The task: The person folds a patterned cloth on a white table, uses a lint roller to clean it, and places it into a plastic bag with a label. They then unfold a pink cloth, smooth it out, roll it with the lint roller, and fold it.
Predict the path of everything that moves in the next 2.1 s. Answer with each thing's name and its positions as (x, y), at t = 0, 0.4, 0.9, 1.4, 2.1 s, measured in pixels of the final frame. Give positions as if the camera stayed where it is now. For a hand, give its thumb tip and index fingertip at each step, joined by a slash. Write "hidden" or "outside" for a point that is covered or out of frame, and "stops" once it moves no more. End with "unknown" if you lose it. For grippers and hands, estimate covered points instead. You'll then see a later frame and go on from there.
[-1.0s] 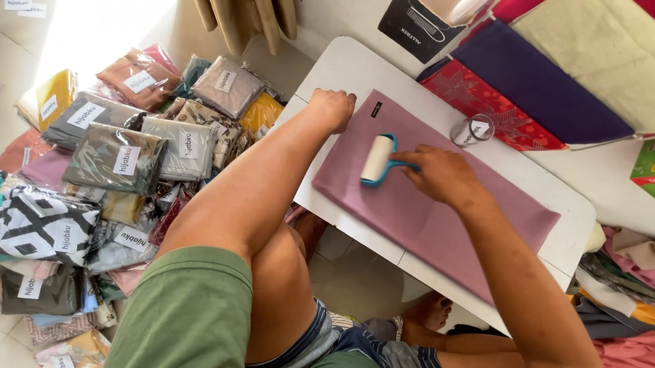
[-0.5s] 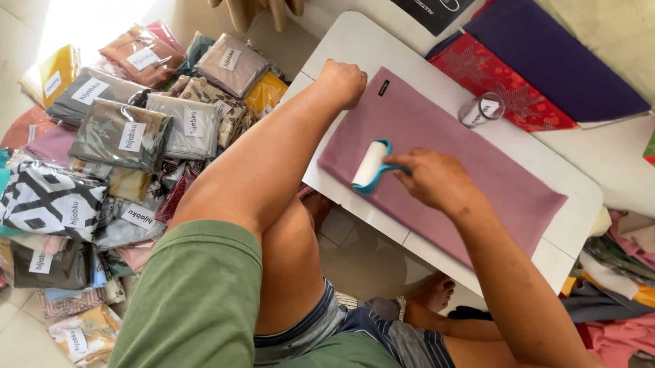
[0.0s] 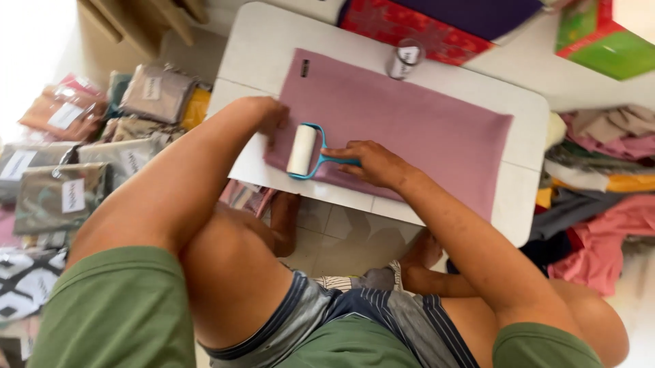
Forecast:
blue-handled lint roller: (310, 152) (473, 194) (470, 183) (476, 141) (453, 126)
left hand: (270, 147)/(279, 128) (260, 148)/(271, 127) (290, 118)/(299, 94) (291, 118)/(296, 91) (289, 115)/(292, 85)
right hand: (340, 170)/(324, 155) (500, 208)/(481, 192) (489, 193)/(488, 179) (500, 152)/(500, 141) (488, 138)/(465, 125)

